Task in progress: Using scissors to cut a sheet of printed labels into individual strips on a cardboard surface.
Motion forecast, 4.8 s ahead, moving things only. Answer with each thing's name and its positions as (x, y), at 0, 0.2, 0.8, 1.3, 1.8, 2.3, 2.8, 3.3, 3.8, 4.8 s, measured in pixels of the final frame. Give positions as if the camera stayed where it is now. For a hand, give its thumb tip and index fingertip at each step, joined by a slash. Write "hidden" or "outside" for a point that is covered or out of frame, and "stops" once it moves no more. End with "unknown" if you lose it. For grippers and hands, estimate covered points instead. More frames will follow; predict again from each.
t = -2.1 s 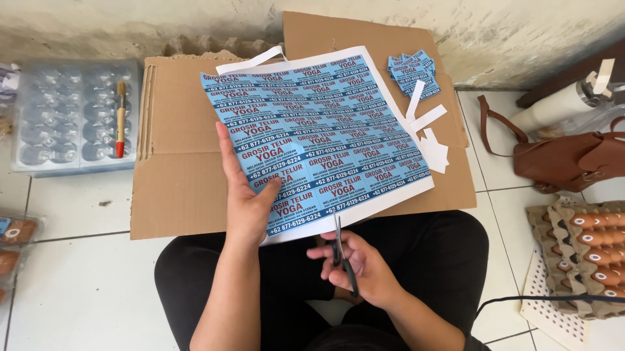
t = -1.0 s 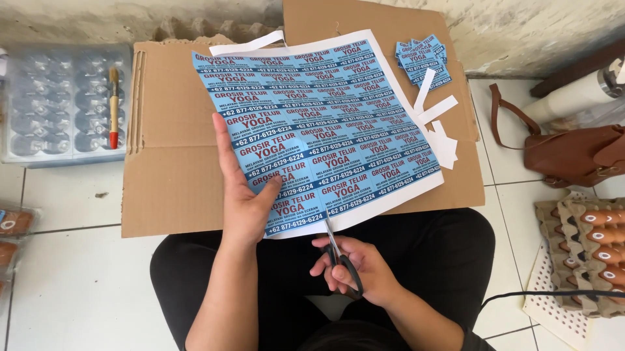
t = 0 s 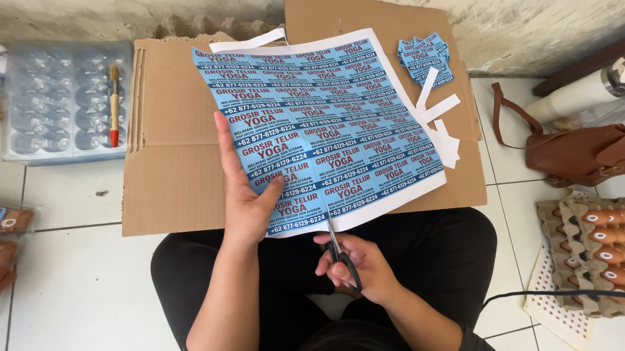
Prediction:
left hand: (282, 172)/(218, 116) (282, 173)/(218, 117) (281, 172)/(218, 118) (282, 172)/(219, 118) (282, 172)/(219, 118) (283, 173)/(217, 118) (282, 173)/(216, 118) (287, 170)/(212, 118) (290, 175)/(257, 129) (289, 179)/(262, 134)

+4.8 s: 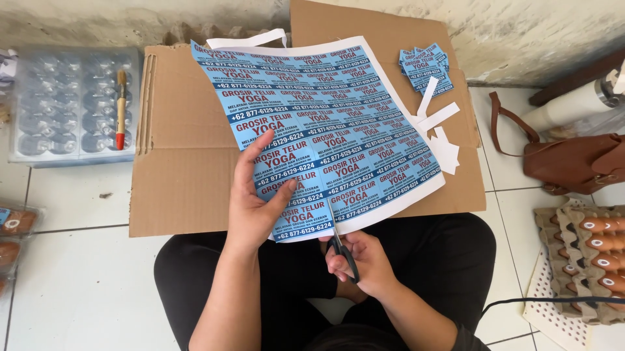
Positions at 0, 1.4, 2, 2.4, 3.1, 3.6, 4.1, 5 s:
black-handled scissors: (339, 246) (340, 240) (341, 239) (343, 238) (343, 237) (345, 238) (344, 240) (415, 254)
left hand: (294, 181)/(269, 137) (295, 183)/(268, 138) (305, 190)/(271, 136) (302, 193)/(269, 138) (304, 193)/(272, 139) (305, 195)/(284, 147) (301, 190)/(277, 143) (298, 190)/(273, 151)
right hand: (331, 260)/(322, 245) (330, 256)/(317, 220) (329, 254)/(320, 218) (323, 252)/(326, 247) (319, 252)/(334, 247) (322, 252)/(330, 243) (323, 253)/(325, 225) (415, 284)/(407, 238)

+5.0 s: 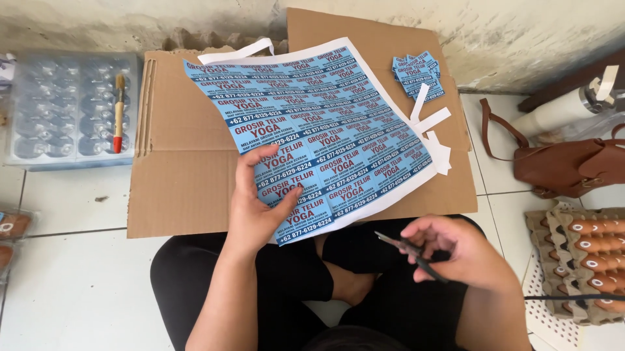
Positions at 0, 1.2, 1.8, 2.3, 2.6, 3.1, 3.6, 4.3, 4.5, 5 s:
sheet of blue printed labels: (312, 137) (318, 128) stops
black-handled scissors: (410, 253) (369, 167) (369, 172) (368, 171) (367, 171) (364, 171) stops
left hand: (296, 190)/(272, 151) (300, 196)/(282, 158) (303, 201)/(284, 157) (302, 201)/(286, 157) (304, 200)/(288, 157) (304, 201)/(287, 158) (305, 201)/(287, 157) (304, 200)/(286, 157) stops
right hand: (411, 282)/(403, 238) (383, 183)/(361, 166) (381, 188)/(360, 169) (379, 188)/(360, 171) (379, 188)/(360, 171) (376, 186)/(358, 170) (377, 188)/(355, 170) (379, 187)/(355, 171) (379, 187)/(356, 171) (374, 188)/(354, 171)

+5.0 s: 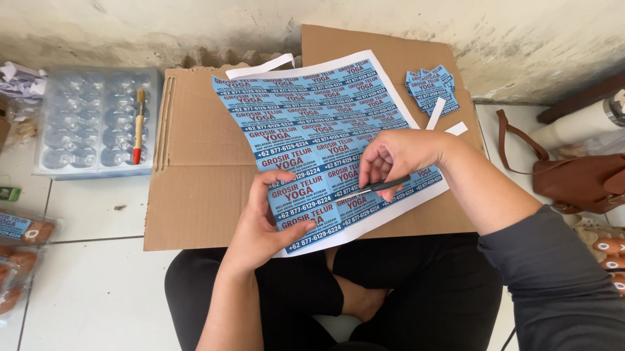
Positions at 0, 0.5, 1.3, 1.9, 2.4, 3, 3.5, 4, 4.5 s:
left hand: (313, 223)/(291, 176) (298, 234)/(290, 185) stops

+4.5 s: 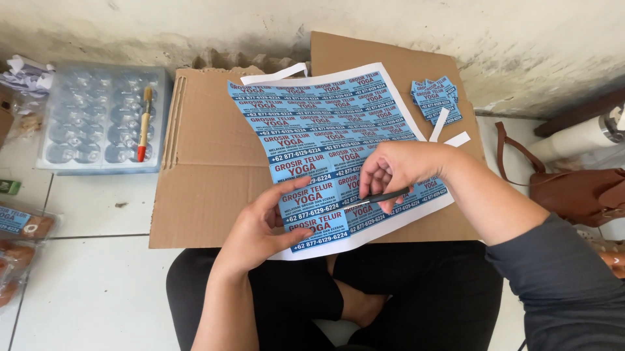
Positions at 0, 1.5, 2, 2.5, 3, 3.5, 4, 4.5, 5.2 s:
black-handled scissors: (372, 199) (369, 202) (364, 204) (362, 204) (363, 206) (358, 207) (358, 206) (350, 198) (350, 199)
left hand: (307, 238)/(299, 184) (310, 240)/(303, 182) (311, 241)/(304, 181) (310, 242)/(303, 183) (310, 241)/(305, 183) (310, 241)/(303, 185) (308, 242)/(303, 184) (296, 219)/(288, 188) (300, 228)/(293, 192)
right hand: (383, 214)/(367, 199) (379, 217)/(364, 200) (374, 221)/(358, 202) (376, 220)/(361, 203) (372, 224)/(357, 205) (370, 223)/(354, 207) (371, 222)/(356, 206) (360, 216)/(346, 197) (360, 219)/(343, 200)

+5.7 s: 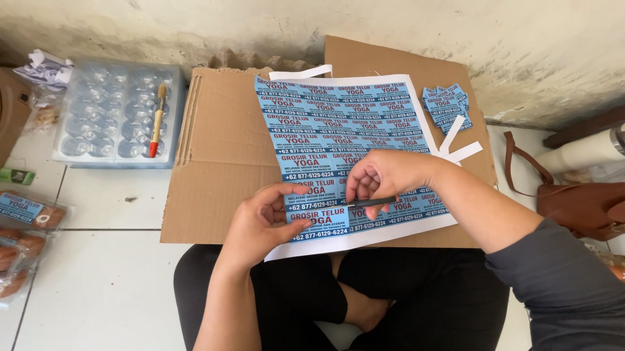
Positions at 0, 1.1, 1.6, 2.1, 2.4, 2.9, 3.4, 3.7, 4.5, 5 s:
black-handled scissors: (357, 203) (353, 206) (350, 208) (348, 209) (347, 209) (344, 210) (344, 211) (345, 213) (388, 217) (380, 225)
single blue printed label: hidden hidden hidden hidden hidden hidden (321, 228) (320, 233) (320, 235) (341, 230)
left hand: (311, 230)/(305, 194) (312, 231)/(308, 194) (311, 231)/(307, 194) (309, 232)/(307, 196) (310, 232)/(307, 195) (310, 231)/(308, 195) (310, 233)/(309, 193) (309, 233)/(310, 193) (311, 231)/(308, 181) (309, 215)/(304, 186)
right hand: (367, 222)/(352, 204) (362, 227)/(349, 207) (359, 230)/(346, 206) (357, 231)/(345, 207) (356, 231)/(345, 207) (354, 233)/(342, 210) (353, 232)/(342, 210) (355, 234)/(344, 210) (371, 234)/(385, 195) (364, 237)/(375, 197)

